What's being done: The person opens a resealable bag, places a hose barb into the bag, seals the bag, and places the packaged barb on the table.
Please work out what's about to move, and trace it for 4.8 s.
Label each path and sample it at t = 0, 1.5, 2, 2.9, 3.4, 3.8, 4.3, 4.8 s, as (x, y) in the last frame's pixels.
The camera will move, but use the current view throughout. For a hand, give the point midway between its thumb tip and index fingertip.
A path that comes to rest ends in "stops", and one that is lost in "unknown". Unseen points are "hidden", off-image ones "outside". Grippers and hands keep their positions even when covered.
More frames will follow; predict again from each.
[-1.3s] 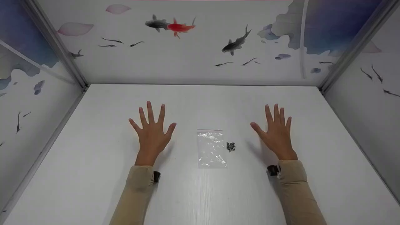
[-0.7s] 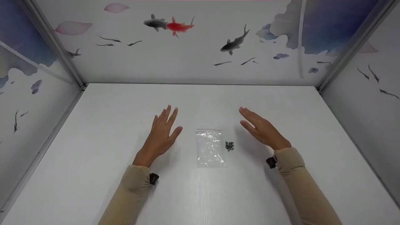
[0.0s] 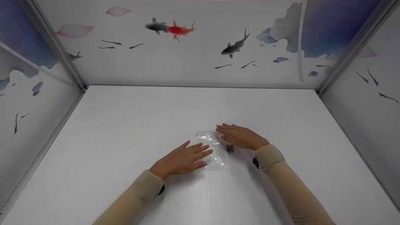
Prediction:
clear resealable plastic bag: (211, 151) (201, 147) (198, 145) (195, 146) stops
left hand: (212, 158) (198, 159) (193, 154) (188, 151) (199, 147) (208, 147) stops
right hand: (222, 133) (218, 143) (218, 149) (216, 157) (219, 146) (219, 142) (216, 142) (214, 142)

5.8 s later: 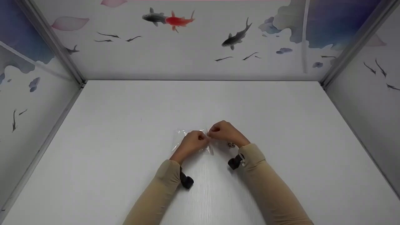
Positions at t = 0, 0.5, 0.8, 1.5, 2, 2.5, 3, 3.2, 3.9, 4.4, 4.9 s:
clear resealable plastic bag: (193, 142) (192, 142) (192, 142) (192, 142) (193, 141) (194, 141) (197, 141) (197, 141) (199, 142) (202, 144) (203, 144)
left hand: (208, 142) (209, 141) (209, 141) (209, 140) (208, 139) (208, 136) (206, 136) (205, 136) (202, 139) (199, 145) (201, 144)
right hand: (211, 136) (211, 138) (212, 138) (213, 138) (214, 137) (216, 137) (218, 137) (218, 138) (220, 140) stops

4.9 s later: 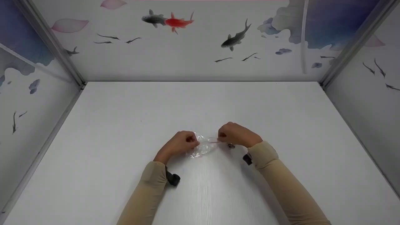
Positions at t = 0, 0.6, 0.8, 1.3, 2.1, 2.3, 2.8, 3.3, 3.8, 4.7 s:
left hand: (201, 145) (206, 136) (206, 136) (212, 140) (213, 146) stops
right hand: (222, 142) (220, 141) (218, 140) (217, 141) (219, 144) (220, 143) (231, 138) (236, 141) stops

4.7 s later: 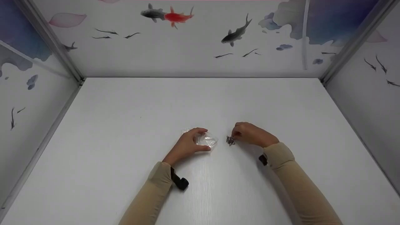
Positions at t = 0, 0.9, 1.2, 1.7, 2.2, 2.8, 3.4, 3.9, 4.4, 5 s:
small metal hose barb: (233, 137) (228, 135) (224, 134) (215, 136) (211, 139) (211, 143) stops
right hand: (236, 139) (232, 137) (228, 136) (219, 137) (215, 139) (220, 137) (230, 137) (233, 138) stops

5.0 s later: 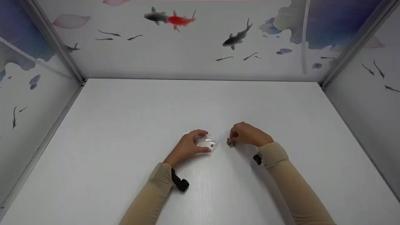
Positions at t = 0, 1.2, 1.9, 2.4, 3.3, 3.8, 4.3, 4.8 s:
small metal hose barb: hidden (229, 137) (219, 137) (215, 138) (208, 146) stops
right hand: (234, 142) (232, 138) (223, 138) (218, 139) (217, 139) (223, 138) (229, 139) (230, 140)

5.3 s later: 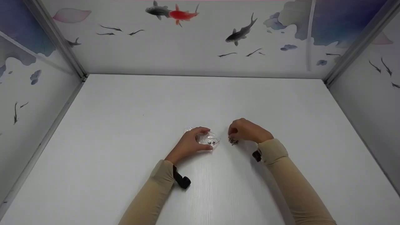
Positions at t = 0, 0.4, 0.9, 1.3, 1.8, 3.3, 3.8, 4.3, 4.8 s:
small metal hose barb: hidden hidden (229, 137) (227, 135) (222, 133) (214, 137) stops
right hand: (232, 138) (231, 138) (231, 138) (230, 137) (226, 134) (218, 137) (224, 136) (228, 138) (229, 140)

